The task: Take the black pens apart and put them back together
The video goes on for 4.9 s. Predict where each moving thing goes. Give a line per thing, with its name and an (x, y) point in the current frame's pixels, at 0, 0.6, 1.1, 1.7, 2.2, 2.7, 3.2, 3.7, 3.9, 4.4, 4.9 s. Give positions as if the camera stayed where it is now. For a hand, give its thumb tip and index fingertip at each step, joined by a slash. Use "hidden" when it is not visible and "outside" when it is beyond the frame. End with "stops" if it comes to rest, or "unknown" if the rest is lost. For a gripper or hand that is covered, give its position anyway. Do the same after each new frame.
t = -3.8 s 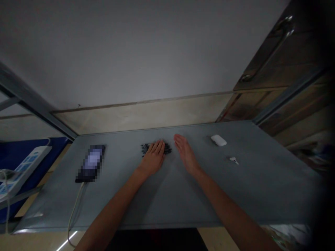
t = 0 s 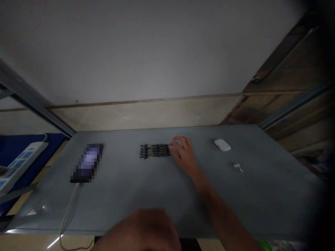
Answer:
black pen cap: hidden hidden hidden hidden hidden hidden hidden (170, 156) (169, 157) (169, 157) (174, 150)
left hand: outside (158, 159)/(157, 155) (155, 160)/(154, 158) (156, 159)/(155, 157) (155, 156)/(155, 160) (155, 155)/(154, 158) (156, 157)/(155, 161) (159, 160)/(158, 160) (159, 162)/(158, 162) (159, 162)/(160, 159) (153, 156)/(152, 158)
right hand: (171, 147)/(168, 146) (163, 158)/(163, 156) (161, 161)/(161, 159) (161, 160)/(156, 157) (163, 159)/(158, 158) (163, 155)/(164, 162) (162, 155)/(165, 165) (162, 155)/(164, 162) (162, 157)/(161, 151) (161, 157)/(160, 159) (169, 151)/(166, 149)

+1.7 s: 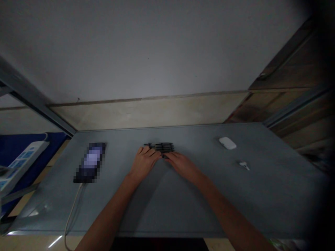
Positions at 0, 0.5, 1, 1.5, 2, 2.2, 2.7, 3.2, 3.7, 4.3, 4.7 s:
black pen cap: hidden hidden hidden hidden (176, 155) (175, 156) (175, 155) (180, 149) (182, 145) (175, 148) hidden
left hand: (161, 157)/(160, 155) (161, 155)/(160, 158) (160, 154)/(158, 156) (161, 156)/(160, 160) (164, 159)/(164, 159) (165, 161)/(163, 160) (165, 161)/(165, 158) (158, 154)/(156, 156) (157, 153)/(154, 158) (161, 159)/(163, 157) (158, 153)/(155, 161)
right hand: (166, 159)/(161, 156) (169, 158)/(163, 156) (169, 154)/(169, 161) (167, 154)/(171, 163) (168, 153)/(170, 161) (167, 156)/(166, 150) (167, 156)/(165, 158) (174, 150)/(172, 148) (180, 144)/(179, 144) (168, 151)/(168, 161) (170, 151)/(172, 160)

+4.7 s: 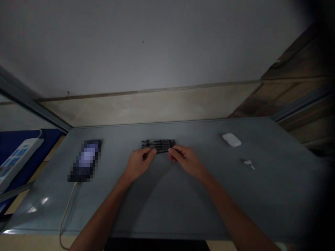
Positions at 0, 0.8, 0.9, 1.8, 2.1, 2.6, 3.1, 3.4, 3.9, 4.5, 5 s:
left hand: (156, 151)/(152, 159) (159, 152)/(158, 155) (160, 153)/(158, 155) (157, 148)/(157, 155) (159, 150)/(157, 157) (159, 150)/(156, 160) (155, 148)/(155, 155) (152, 147)/(153, 156) (154, 148)/(155, 158) (154, 148)/(150, 159) (153, 152)/(158, 149)
right hand: (168, 149)/(171, 159) (169, 147)/(162, 150) (169, 147)/(163, 149) (169, 149)/(163, 148) (170, 146)/(164, 146) (169, 147)/(164, 147) (171, 148)/(165, 145) (171, 148)/(164, 145) (171, 148)/(165, 145) (170, 148)/(164, 146) (173, 148)/(167, 143)

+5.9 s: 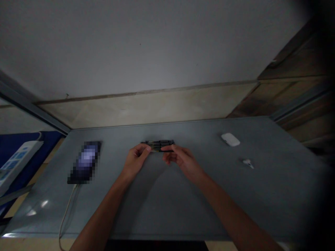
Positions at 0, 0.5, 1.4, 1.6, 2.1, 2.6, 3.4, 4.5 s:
left hand: (151, 146)/(151, 152) (158, 154)/(155, 151) (153, 146)/(152, 156) (156, 149)/(152, 157) (157, 150)/(152, 161) (156, 149)/(152, 160) (158, 151)/(153, 158) (155, 148)/(150, 158)
right hand: (172, 145)/(162, 149) (172, 144)/(162, 150) (173, 143)/(164, 154) (173, 142)/(161, 150) (173, 143)/(164, 154) (173, 143)/(165, 157) (173, 143)/(161, 151) (173, 144)/(161, 151)

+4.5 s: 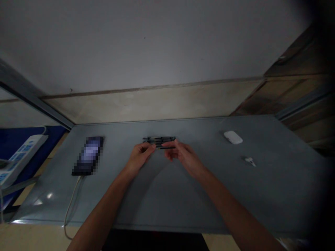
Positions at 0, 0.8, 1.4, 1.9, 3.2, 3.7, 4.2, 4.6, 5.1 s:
left hand: (157, 144)/(152, 153) (161, 147)/(155, 150) (161, 146)/(156, 153) (159, 144)/(157, 158) (162, 151)/(158, 157) (160, 150)/(155, 154) (157, 147)/(153, 150) (154, 143)/(154, 153) (156, 144)/(154, 153)
right hand: (175, 139)/(163, 146) (176, 138)/(165, 146) (176, 138)/(165, 147) (176, 139)/(168, 155) (169, 144)/(160, 146) (175, 140)/(164, 142) (173, 141)/(160, 147) (174, 140)/(162, 151) (175, 138)/(163, 151)

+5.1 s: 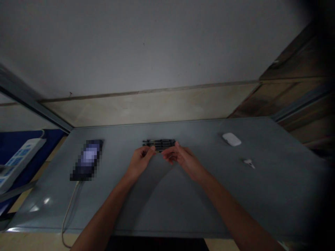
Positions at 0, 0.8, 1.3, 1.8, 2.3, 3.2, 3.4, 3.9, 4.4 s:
black pen: (158, 151) (159, 152) (159, 153) (159, 153) (160, 153) (163, 155) (161, 158) (160, 159) (158, 153)
left hand: (156, 147)/(154, 156) (158, 150)/(155, 155) (158, 149)/(156, 158) (158, 149)/(157, 157) (159, 151)/(158, 154) (162, 155)/(159, 163) (163, 157)/(161, 162) (163, 157)/(162, 164) (159, 151)/(158, 160)
right hand: (175, 141)/(163, 154) (173, 143)/(162, 151) (174, 142)/(166, 155) (175, 141)/(166, 154) (176, 140)/(166, 154) (180, 139)/(177, 158) (172, 144)/(170, 161) (162, 162)/(163, 176) (171, 147)/(174, 157)

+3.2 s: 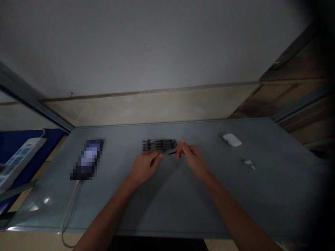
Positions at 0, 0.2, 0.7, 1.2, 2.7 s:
black pen: (163, 155) (162, 158) (160, 159) (159, 153) (154, 151)
left hand: (162, 155)/(159, 163) (163, 157)/(162, 162) (164, 158)/(162, 164) (159, 151)/(158, 160) (156, 150)/(157, 150)
right hand: (180, 139)/(177, 159) (172, 145)/(170, 162) (163, 162)/(163, 176) (171, 147)/(174, 157) (179, 145)/(178, 142)

